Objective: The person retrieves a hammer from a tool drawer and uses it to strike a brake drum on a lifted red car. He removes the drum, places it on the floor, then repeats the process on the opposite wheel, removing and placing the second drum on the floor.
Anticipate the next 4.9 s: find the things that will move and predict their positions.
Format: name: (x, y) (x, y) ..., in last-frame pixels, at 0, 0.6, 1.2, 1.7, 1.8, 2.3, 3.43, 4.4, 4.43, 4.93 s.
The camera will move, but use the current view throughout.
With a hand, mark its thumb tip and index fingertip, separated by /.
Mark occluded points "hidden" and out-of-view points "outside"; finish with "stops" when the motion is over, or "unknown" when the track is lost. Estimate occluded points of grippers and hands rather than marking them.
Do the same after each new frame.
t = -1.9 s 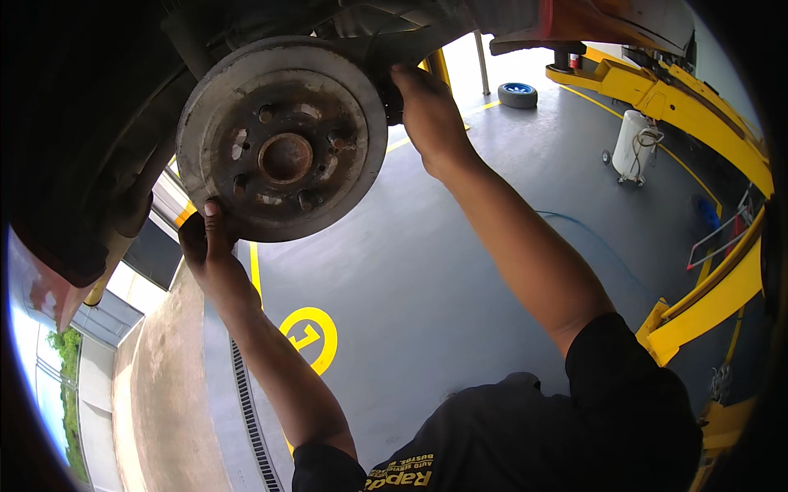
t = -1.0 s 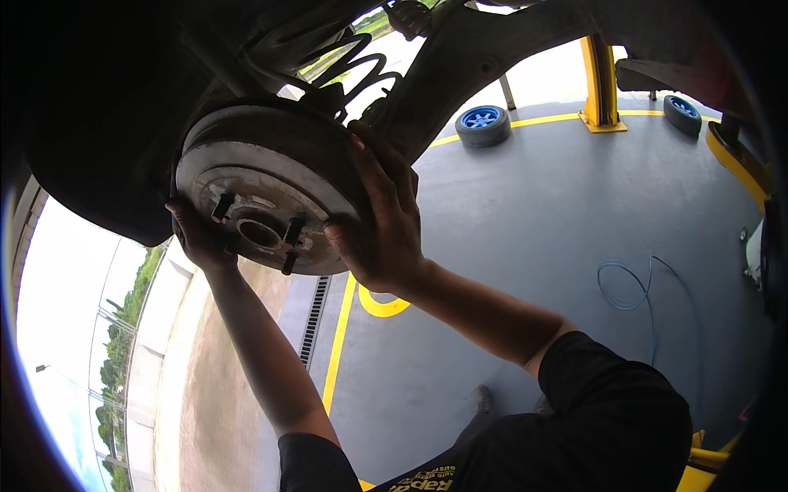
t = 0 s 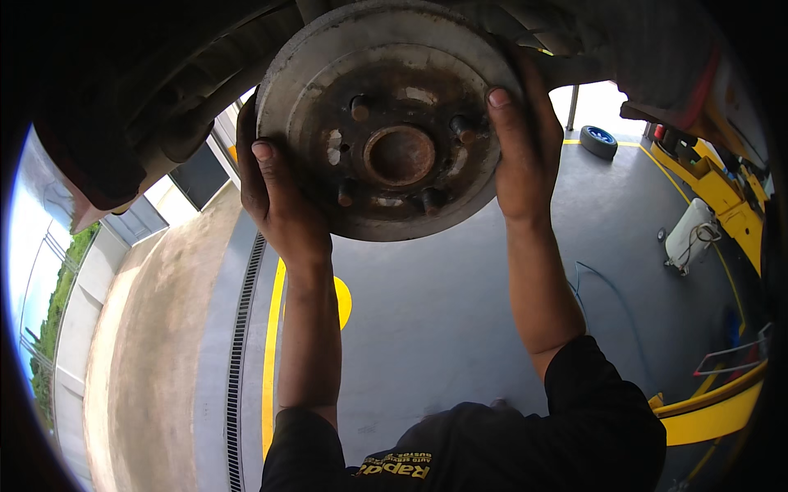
rusty brake drum: (388, 125) (392, 128) (393, 128) (384, 136) (388, 139) (394, 124) (364, 125) (377, 143) (379, 142) (388, 111)
left hand: (252, 141)/(252, 105) (266, 151)/(269, 118) (269, 69)/(279, 37) (278, 175)/(239, 119) (289, 203)/(244, 151) (265, 77)/(288, 23) (237, 97)/(265, 41) (237, 101)/(247, 53) (249, 68)/(268, 28) (243, 122)/(241, 62)
right hand: (503, 92)/(503, 42) (473, 46)/(497, 24) (521, 123)/(514, 64) (478, 29)/(440, 3) (460, 22)/(407, 9) (504, 127)/(518, 66) (525, 126)/(508, 73) (501, 160)/(525, 93) (503, 170)/(529, 104) (505, 87)/(505, 31)

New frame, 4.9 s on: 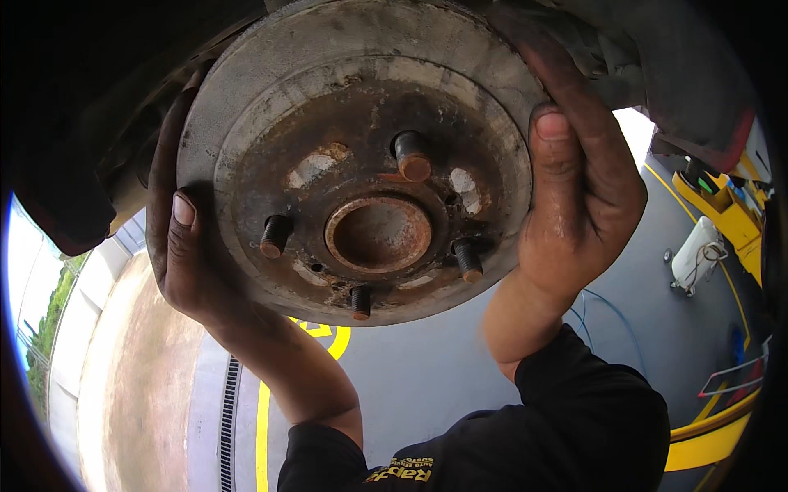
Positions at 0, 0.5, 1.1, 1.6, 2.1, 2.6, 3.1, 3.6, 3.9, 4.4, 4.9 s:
rusty brake drum: (367, 170) (355, 187) (347, 200) (348, 205) (376, 198) (342, 198) (346, 197) (362, 200) (401, 192) (431, 153) (414, 158)
left hand: (171, 192)/(187, 94) (232, 292)/(202, 227) (160, 192)/(182, 103) (218, 278)/(197, 217) (209, 150)/(224, 101) (204, 224)/(211, 157) (216, 212)/(211, 156) (232, 224)/(210, 172) (266, 207)/(270, 196) (279, 148)/(314, 162) (242, 178)/(273, 171)
right hand: (545, 131)/(544, 44) (511, 63)/outside (581, 125)/(546, 47) (535, 59)/outside (544, 151)/(523, 63) (523, 67)/(480, 12) (530, 83)/(502, 22) (567, 99)/(547, 58) (579, 58)/(548, 64) (552, 59)/(552, 71) (533, 73)/(529, 72)

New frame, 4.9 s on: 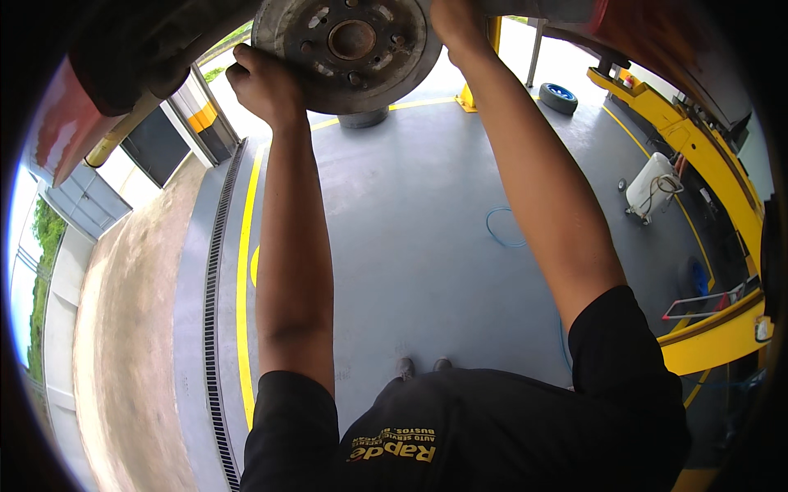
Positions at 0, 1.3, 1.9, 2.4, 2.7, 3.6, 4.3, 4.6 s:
rusty brake drum: (348, 44) (407, 90) (219, 482) (166, 473) (165, 457) (202, 425) (214, 418) (213, 418)
left hand: (242, 53)/(255, 60) (230, 109)/(260, 86) (187, 394)/(194, 402) (171, 454)/(172, 460) (178, 457)/(177, 460) (221, 440)/(222, 433) (224, 431)/(228, 429) (231, 437)/(239, 437)
right hand: outside (570, 23)/(556, 6) outside (184, 479)/(179, 484) (180, 456)/(171, 457) (199, 423)/(194, 413) (210, 412)/(211, 405) (217, 409)/(212, 400)

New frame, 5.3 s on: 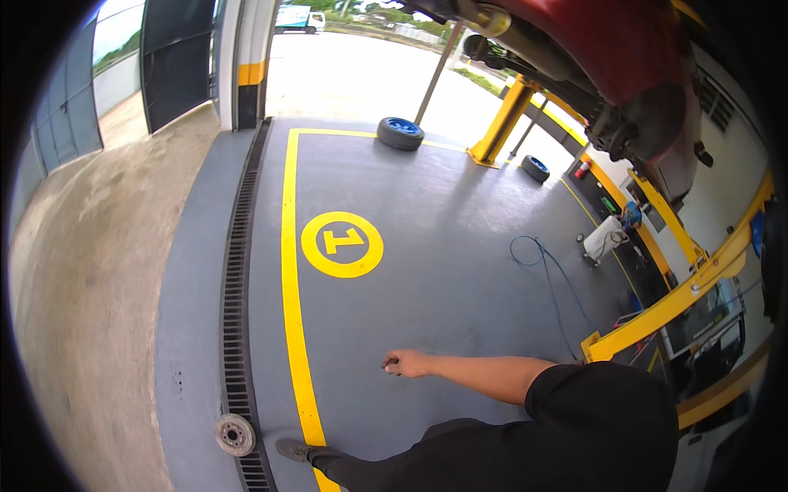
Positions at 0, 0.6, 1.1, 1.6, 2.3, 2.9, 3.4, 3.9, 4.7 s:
left hand: outside (485, 256)/(477, 253) (616, 138)/(612, 134) (615, 127)/(615, 116) (617, 126)/(615, 118) (619, 127)/(617, 119) (621, 129)/(621, 122) (621, 129)/(621, 122) (618, 115)/(613, 101)
right hand: (386, 369)/(385, 368) (592, 285)/(588, 285) (643, 191)/(641, 190) (622, 127)/(623, 117) (624, 127)/(623, 121) (625, 128)/(625, 122) (626, 128)/(626, 122) (627, 127)/(627, 122) (626, 121)/(626, 113)

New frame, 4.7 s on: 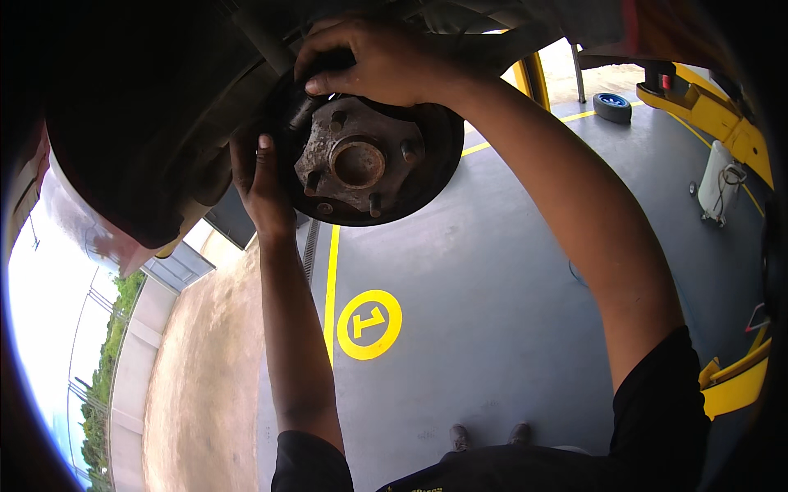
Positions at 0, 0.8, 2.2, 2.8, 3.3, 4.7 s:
ball-peen hammer: hidden hidden hidden hidden (700, 327) (337, 331)
left hand: (263, 132)/(251, 108) outside (345, 406)/(351, 404) (385, 422)/(384, 421) (381, 446)/(382, 446) (285, 483)/(292, 485)
right hand: (310, 82)/(301, 58) (533, 441)/(532, 446) (599, 402)/(599, 398) unknown

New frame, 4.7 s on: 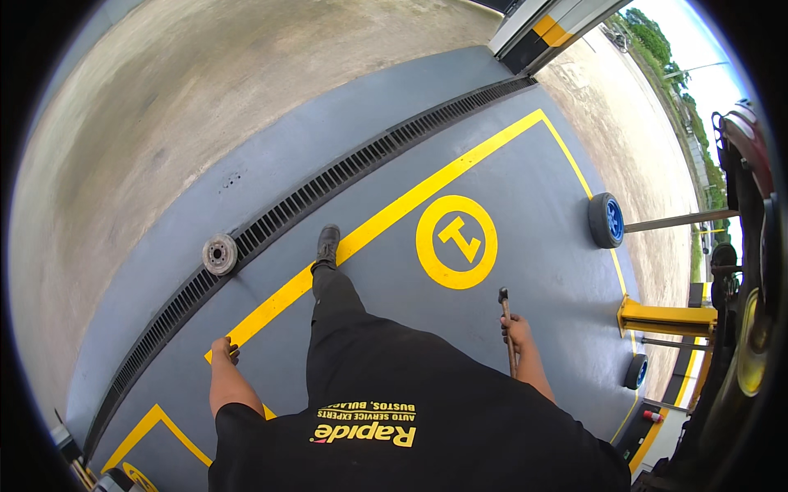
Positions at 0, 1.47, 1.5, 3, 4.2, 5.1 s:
ball-peen hammer: (507, 322) (552, 208) (552, 206) (666, 256) (689, 252) (696, 242)
left hand: (228, 338)/(231, 340) (540, 89)/(536, 91) (551, 93)/(547, 95) (734, 275)/(738, 281) stops
right hand: (502, 319)/(502, 319) (551, 204)/(547, 205) (550, 202)/(547, 201) (668, 251)/(662, 251) (692, 253)/(686, 253) (697, 247)/(694, 247)

